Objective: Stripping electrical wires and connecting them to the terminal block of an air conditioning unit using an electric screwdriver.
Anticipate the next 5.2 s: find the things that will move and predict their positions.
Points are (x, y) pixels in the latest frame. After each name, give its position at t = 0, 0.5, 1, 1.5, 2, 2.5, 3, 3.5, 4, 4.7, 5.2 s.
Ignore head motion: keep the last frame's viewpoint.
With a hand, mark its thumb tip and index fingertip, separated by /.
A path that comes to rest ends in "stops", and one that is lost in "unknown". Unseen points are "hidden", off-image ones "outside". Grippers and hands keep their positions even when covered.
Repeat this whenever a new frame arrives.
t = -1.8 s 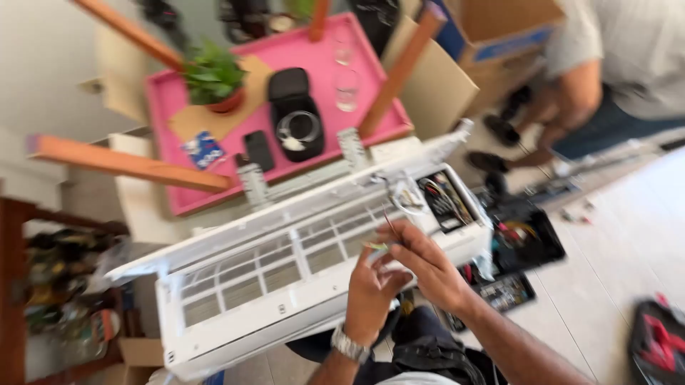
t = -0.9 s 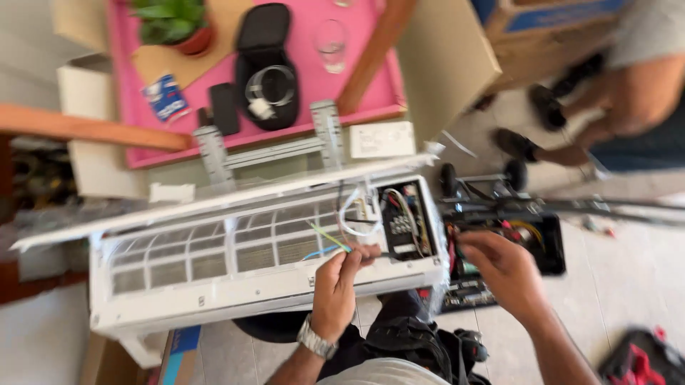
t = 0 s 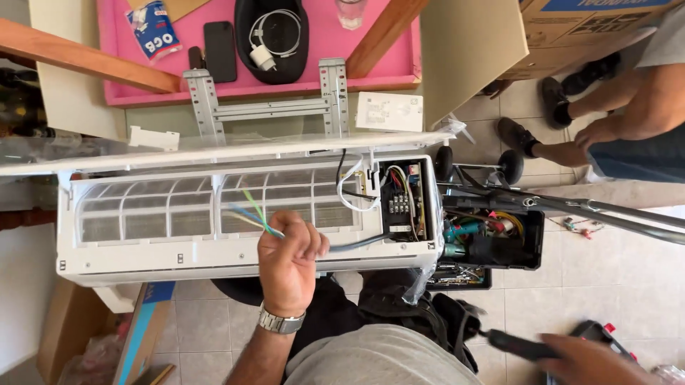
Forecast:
black cable with coloured wires: (302, 242) (281, 238) stops
dark electric screwdriver: (530, 349) (481, 290) (449, 273) (422, 234) (417, 238) (419, 233) (409, 234) (400, 235) stops
left hand: (300, 225)/(298, 232) (277, 218)/(239, 208) (389, 246)/(395, 235) (392, 233)/(391, 237) (395, 240)/(395, 239) (390, 233)/(395, 237) (384, 229)/(388, 239) stops
right hand: (543, 362)/(541, 337) (503, 308)/(475, 284) (450, 287)/(452, 261) (416, 248)/(418, 230) (414, 251)/(416, 232) (412, 245)/(416, 231) (406, 246)/(412, 244) (398, 244)/(411, 245) (404, 239)/(411, 235) (400, 237)/(406, 227) (400, 239)/(407, 226)

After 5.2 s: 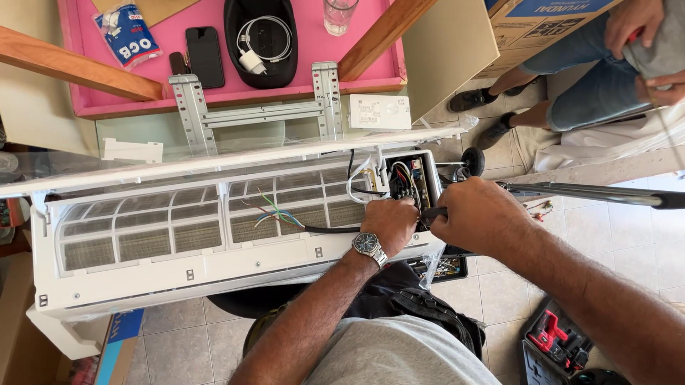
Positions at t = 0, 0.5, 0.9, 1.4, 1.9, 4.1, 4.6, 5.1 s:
dark electric screwdriver: (439, 216) (437, 217) (435, 216) (430, 220) (428, 221) hidden hidden (390, 266)
left hand: (406, 221)/(407, 227) (406, 221)/(408, 227) (408, 222)/(408, 227) (412, 225)/(407, 228) (413, 224)/(405, 228) outside outside/(255, 372) outside/(239, 372)
right hand: (441, 219)/(441, 209) (438, 220)/(438, 210) (438, 220)/(441, 213) (434, 225)/(442, 223) (432, 224)/(441, 223) unknown

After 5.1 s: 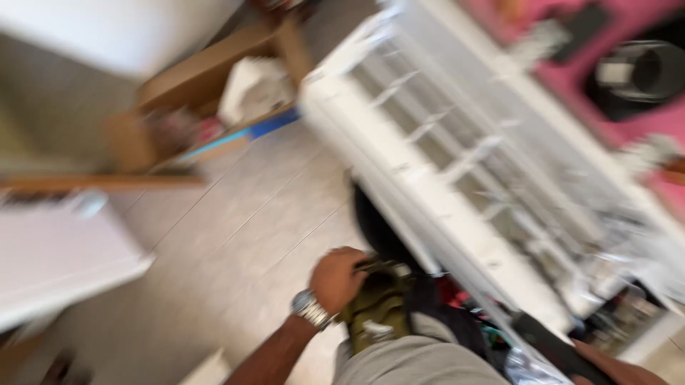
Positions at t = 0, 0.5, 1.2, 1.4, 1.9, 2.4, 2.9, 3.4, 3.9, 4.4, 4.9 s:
dark electric screwdriver: (557, 349) outside outside outside outside outside outside outside outside outside outside
left hand: (363, 270)/(372, 262) (535, 306)/(528, 308) (656, 362)/(664, 321) (649, 341)/(638, 305) (639, 331)/(630, 299) (634, 334)/(641, 319) (626, 349)/(638, 322) (627, 350)/(642, 326) (627, 349)/(641, 327) (630, 349)/(641, 325) (626, 340)/(643, 329)
right hand: (576, 383)/(580, 338) outside outside outside outside outside outside outside outside outside outside

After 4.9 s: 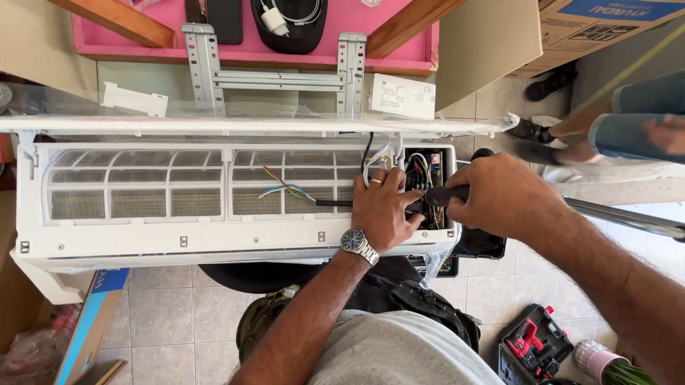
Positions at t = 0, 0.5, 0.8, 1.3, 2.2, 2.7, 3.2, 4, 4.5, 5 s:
dark electric screwdriver: (452, 196) (455, 196) (459, 194) (455, 195) (455, 195) (461, 196) (461, 195) (459, 198) (473, 201) (569, 327)
left hand: (417, 216)/(417, 199) (424, 221)/(422, 196) (424, 220)/(424, 194) (423, 220)/(422, 195) (423, 221)/(422, 197) (424, 221)/(427, 195) (422, 220)/(431, 191) (421, 220)/(427, 193) (424, 219)/(428, 187) (376, 240)/(383, 224)
right hand: (451, 206)/(449, 187) (464, 201)/(453, 190) (463, 198)/(459, 185) (456, 203)/(449, 192) (456, 202)/(447, 193) (463, 199)/(461, 188) (464, 200)/(460, 189) (459, 204)/(456, 204) (476, 206)/(463, 201) (569, 328)/(557, 312)

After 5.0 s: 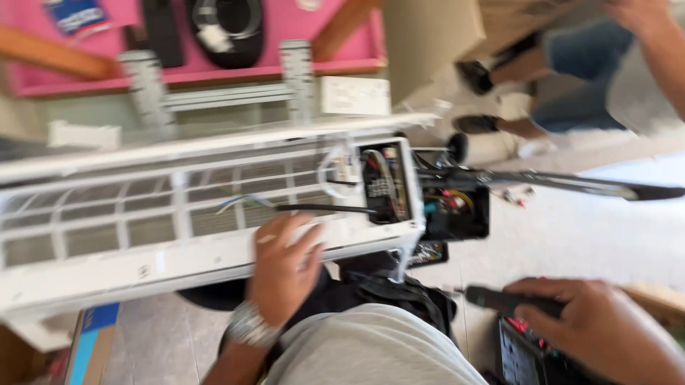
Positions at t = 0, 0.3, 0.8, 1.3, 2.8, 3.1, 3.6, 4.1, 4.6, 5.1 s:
black cable with coloured wires: (294, 207) (294, 207) (294, 207) (290, 204) (362, 246) (364, 228) (362, 228) (357, 228) (372, 204) (336, 196)
dark electric screwdriver: (519, 304) (488, 325) hidden hidden hidden hidden hidden hidden hidden hidden
left hand: (320, 244)/(324, 227) (304, 267)/(302, 253) (281, 225)/(283, 222) (275, 201)/(280, 206) (396, 233)/(389, 228) (371, 211)/(371, 208) (382, 208)/(376, 210) (273, 235)/(276, 250) (421, 277)/(416, 239) (424, 236)/(445, 224)
right hand: (518, 304)/(508, 290) (489, 331)/(484, 321) unknown

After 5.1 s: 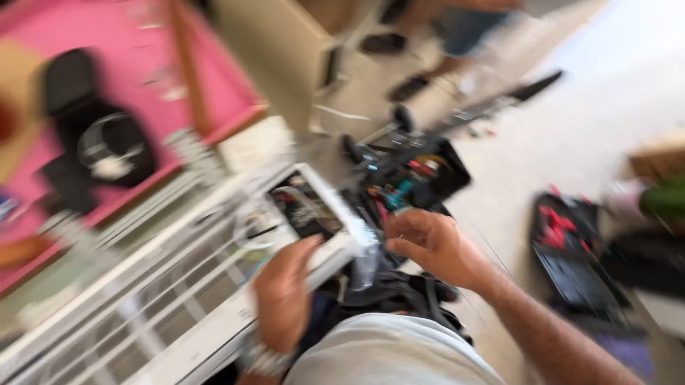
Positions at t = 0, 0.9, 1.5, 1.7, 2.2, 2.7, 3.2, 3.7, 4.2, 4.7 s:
black cable with coloured wires: (268, 247) (286, 275) (273, 267) (260, 277) (270, 275) (281, 266) (311, 247) (314, 251) (335, 264) (304, 259)
yellow-handled pliers: hidden hidden (481, 247) (384, 251) (366, 260) (377, 253) (396, 240) (424, 221) (326, 230) (385, 221)
left hand: (306, 261)/(318, 240) (341, 272)/(342, 269) (331, 248)/(335, 241) (325, 251)/(327, 240) (325, 251)/(333, 234) (339, 245)/(346, 227) (370, 228)/(377, 214) (377, 235)/(389, 231) (399, 271)/(396, 254) (350, 250)/(343, 256)
right hand: (396, 248)/(396, 235) (455, 313)/(458, 328) (464, 248)/(450, 240) (376, 266)/(366, 243) (356, 270)/(347, 237) (365, 261)/(357, 233) (378, 243)/(389, 258) (404, 225)/(398, 235) (314, 259)/(322, 258) (360, 239)/(365, 244)

